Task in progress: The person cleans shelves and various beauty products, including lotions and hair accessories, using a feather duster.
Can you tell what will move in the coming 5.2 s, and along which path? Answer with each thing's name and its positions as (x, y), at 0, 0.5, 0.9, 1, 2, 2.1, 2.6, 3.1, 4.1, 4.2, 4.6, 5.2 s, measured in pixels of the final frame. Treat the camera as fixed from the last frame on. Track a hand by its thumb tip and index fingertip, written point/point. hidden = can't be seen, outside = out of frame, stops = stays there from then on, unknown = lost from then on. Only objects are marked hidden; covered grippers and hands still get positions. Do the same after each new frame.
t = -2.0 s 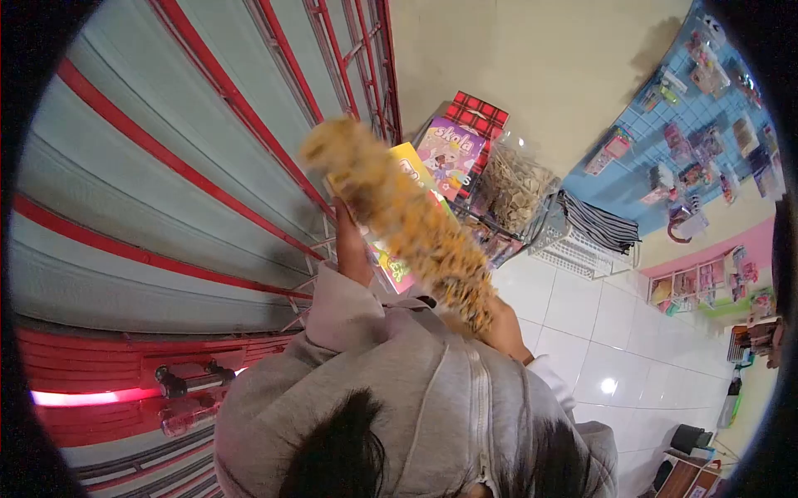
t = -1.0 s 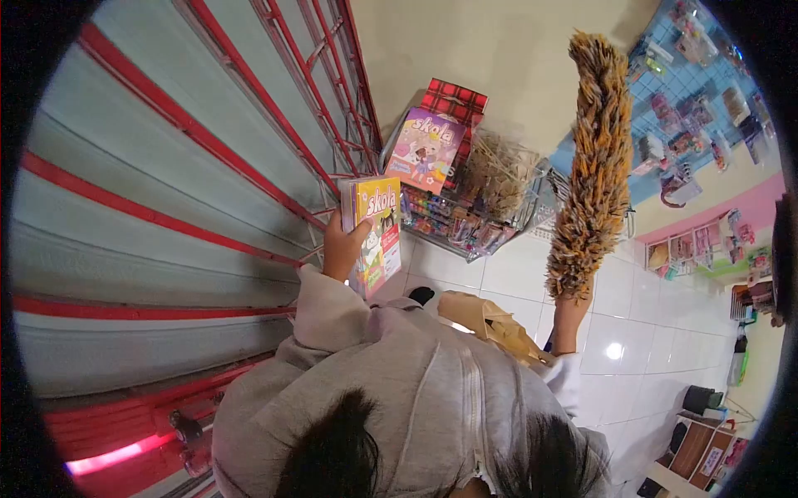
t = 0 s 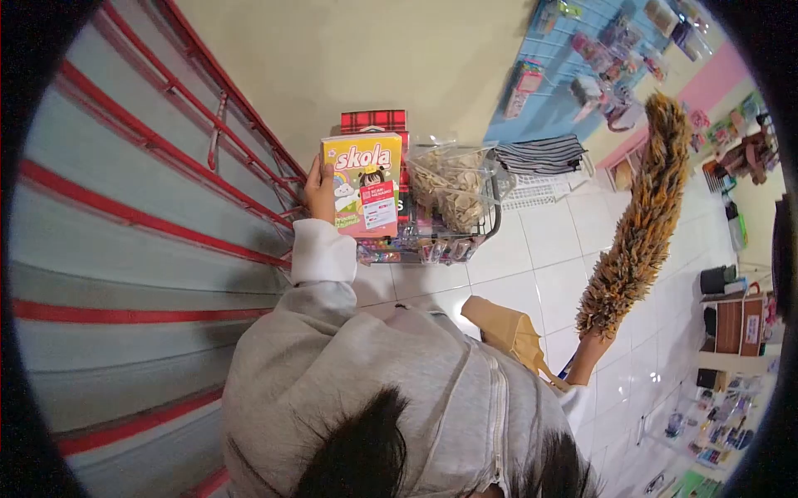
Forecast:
brown feather duster: (646, 224) (648, 230) (641, 220) (641, 218) (636, 225) (636, 225) (629, 214) (636, 224) (637, 223) (640, 227) (494, 285) (533, 400)
yellow Skola notebook pack: (363, 186) (367, 196) (369, 198) (368, 198) (371, 196) (370, 197) (370, 199) (370, 196) (378, 224) (394, 244) (449, 333) (486, 373)
left hand: (328, 165)/(322, 154) (334, 175)/(339, 169) (333, 174)/(327, 163) (331, 170)/(325, 158) (369, 187)/(374, 174) (355, 187)/(358, 174) (358, 182)/(339, 174) (353, 182)/(334, 170) (365, 227)/(345, 208) (379, 246)/(358, 223) (419, 303)/(408, 288) (470, 344)/(465, 333)
right hand: (603, 312)/(608, 301) (599, 316)/(605, 306) (600, 310)/(606, 299) (600, 309)/(606, 299) (598, 311)/(602, 303) (598, 309)/(602, 301) (600, 309)/(605, 296) (600, 309)/(605, 299) (599, 305)/(604, 295) (599, 309)/(603, 295) (567, 355)/(572, 345) (603, 384)/(611, 378)

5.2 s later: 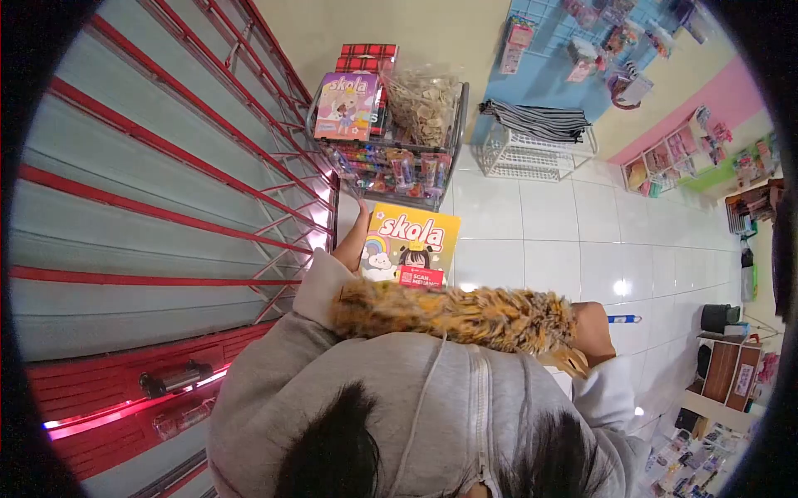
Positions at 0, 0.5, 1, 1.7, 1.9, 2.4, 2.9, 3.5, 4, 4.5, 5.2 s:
brown feather duster: (464, 316) (483, 269) (447, 286) (399, 131) (378, 140) (365, 92) (328, 90) (330, 33) (355, 11) (339, 23) (343, 16)
yellow Skola notebook pack: (407, 255) (400, 285) (387, 250) (325, 189) (305, 174) (288, 161) (289, 159) (284, 155) (284, 154) (279, 151) (279, 150)
left hand: (388, 209)/(391, 205) (378, 222)/(383, 218) (363, 218)/(369, 216) (302, 152)/(311, 153) (284, 141)/(293, 142) (273, 129)/(283, 132) (273, 129)/(282, 132) (270, 123)/(281, 127) (269, 125)/(279, 126) (264, 121)/(274, 124) (263, 120)/(272, 121)
right hand: (556, 319)/(568, 317) (563, 318)/(572, 319) (545, 308)/(556, 304) (457, 195)/(461, 182) (423, 185)/(428, 169) (380, 154)/(394, 131) (351, 139)/(358, 112) (375, 35)/(363, 35) (388, 6)/(386, 10) (369, 26)/(372, 28) (377, 23)/(375, 24)

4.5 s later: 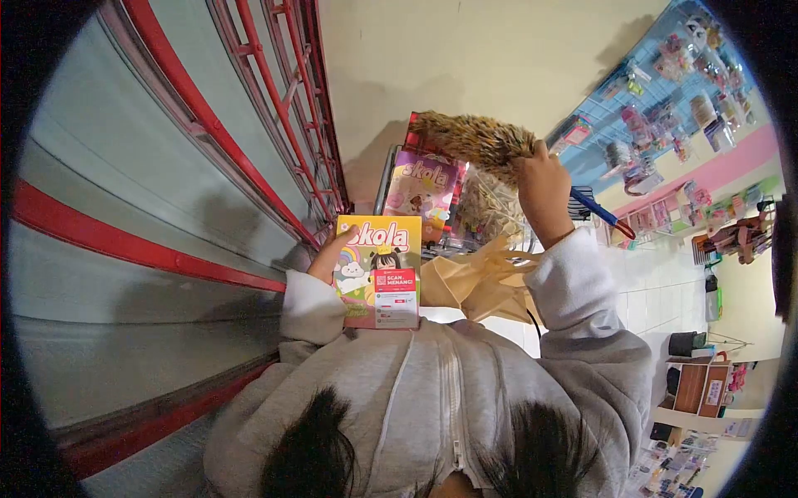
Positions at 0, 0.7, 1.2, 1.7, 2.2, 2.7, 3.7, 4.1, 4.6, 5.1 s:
brown feather duster: (484, 141) (492, 136) (511, 143) (457, 194) (474, 220) (474, 248) (500, 259) (502, 260) (512, 273) (525, 319)
yellow Skola notebook pack: (378, 270) (379, 270) (379, 270) (380, 274) (380, 276) (389, 277) (393, 274) (386, 272) (386, 239) (416, 179)
left hand: (356, 229)/(363, 230) (358, 229)/(362, 226) (361, 233)/(367, 230) (361, 235)/(370, 237) (368, 236)/(369, 234) (383, 236)/(385, 235) (389, 236)/(391, 235) (380, 230)/(381, 229) (368, 197)/(367, 194) (409, 145)/(407, 138)
right hand: (526, 170)/(525, 170) (537, 173)/(529, 168) (553, 190)/(547, 180) (507, 252)/(510, 217) (502, 297)/(505, 264) (504, 327)/(507, 298) (515, 287)/(514, 290) (523, 287)/(523, 289) (542, 309)/(541, 297) (574, 390)/(572, 375)

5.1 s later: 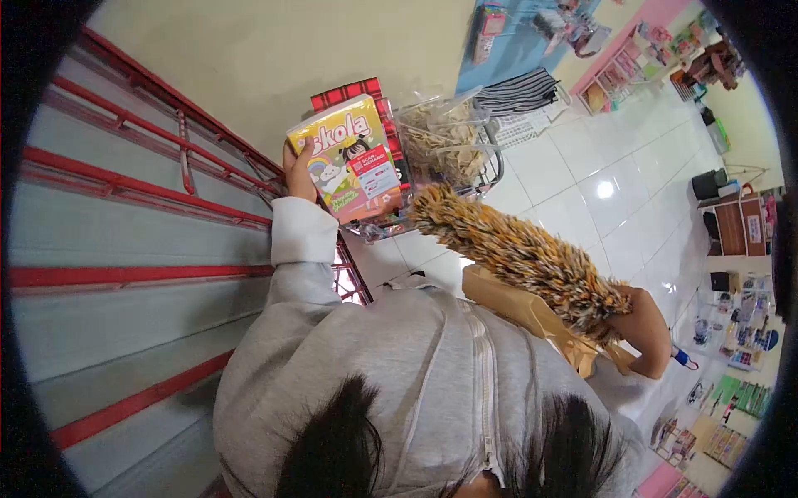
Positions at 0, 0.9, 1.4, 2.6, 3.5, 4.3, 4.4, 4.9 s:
brown feather duster: (524, 255) (539, 254) (526, 243) (534, 247) (528, 250) (514, 268) (520, 286) (512, 289)
yellow Skola notebook pack: (348, 159) (364, 168) stops
pink toothbrush blister pack: hidden hidden hidden hidden (368, 245) (370, 267) (369, 273) (368, 248)
left hand: (309, 138)/(307, 131) (334, 140)/(331, 133) (333, 147)/(318, 140) (363, 237)/(343, 231) (367, 238)/(345, 233) (367, 250)/(366, 244) (366, 253)/(363, 247) (366, 247)/(360, 249)
right hand: (610, 317)/(603, 299) (611, 325)/(606, 313) (609, 308)/(605, 299) (604, 292)/(597, 284) (597, 299)/(590, 288) (588, 305)/(581, 292) (591, 322)/(584, 308) (582, 320)/(576, 307)

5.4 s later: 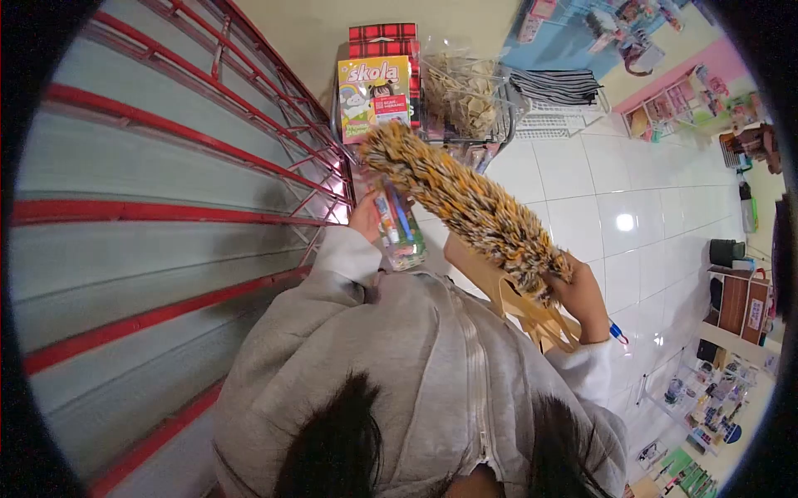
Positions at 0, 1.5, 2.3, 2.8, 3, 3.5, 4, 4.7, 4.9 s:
brown feather duster: (471, 208) (451, 265) (463, 249) (455, 269) (412, 310) (445, 265) (510, 230) (508, 225) (450, 263)
pink toothbrush blister pack: (397, 227) hidden (466, 338) (447, 303) (409, 272) (446, 292) (468, 304) (449, 279) (450, 317)
left hand: (374, 190)/(390, 188) (417, 212)/(438, 202) (442, 271)/(486, 289) (414, 241)/(469, 254) (392, 251)/(447, 268) (408, 251)/(456, 252) (441, 264)/(491, 266) (429, 229)/(450, 226) (434, 238)/(452, 223)
right hand: (544, 274)/(546, 258) (530, 335)/(532, 331) (522, 327)/(528, 320) (511, 333)/(518, 321) (499, 346)/(505, 335) (514, 327)/(520, 320) (533, 311)/(541, 302) (540, 320)/(544, 313) (516, 326)/(524, 313)

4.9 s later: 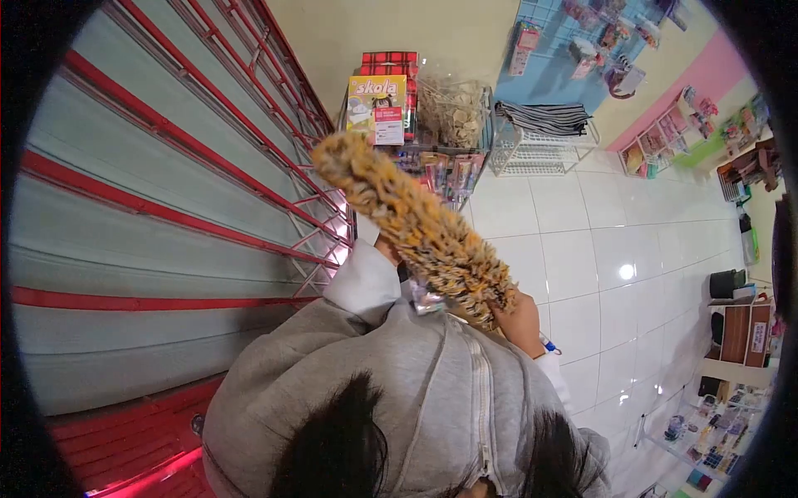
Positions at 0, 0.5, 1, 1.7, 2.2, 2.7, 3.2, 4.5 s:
brown feather duster: (424, 233) (449, 226) (466, 287) (485, 261) (467, 225) (466, 219) (472, 229) (509, 253)
pink toothbrush blister pack: (421, 284) (402, 251) (345, 210) (362, 205) (362, 186) (366, 179) hidden hidden
left hand: (408, 200)/(426, 193) (383, 200)/(397, 197) (331, 187)/(335, 191) (353, 183)/(344, 177) (353, 158)/(355, 164) (363, 167)/(360, 165) (419, 182)/(414, 171) (426, 177)/(421, 187)
right hand: (490, 300)/(498, 289) (514, 301)/(520, 290) (521, 317)/(532, 315) (522, 290)/(537, 301) (499, 246)/(515, 266) (494, 239)/(507, 262) (494, 255)/(506, 279) (535, 277)/(548, 293)

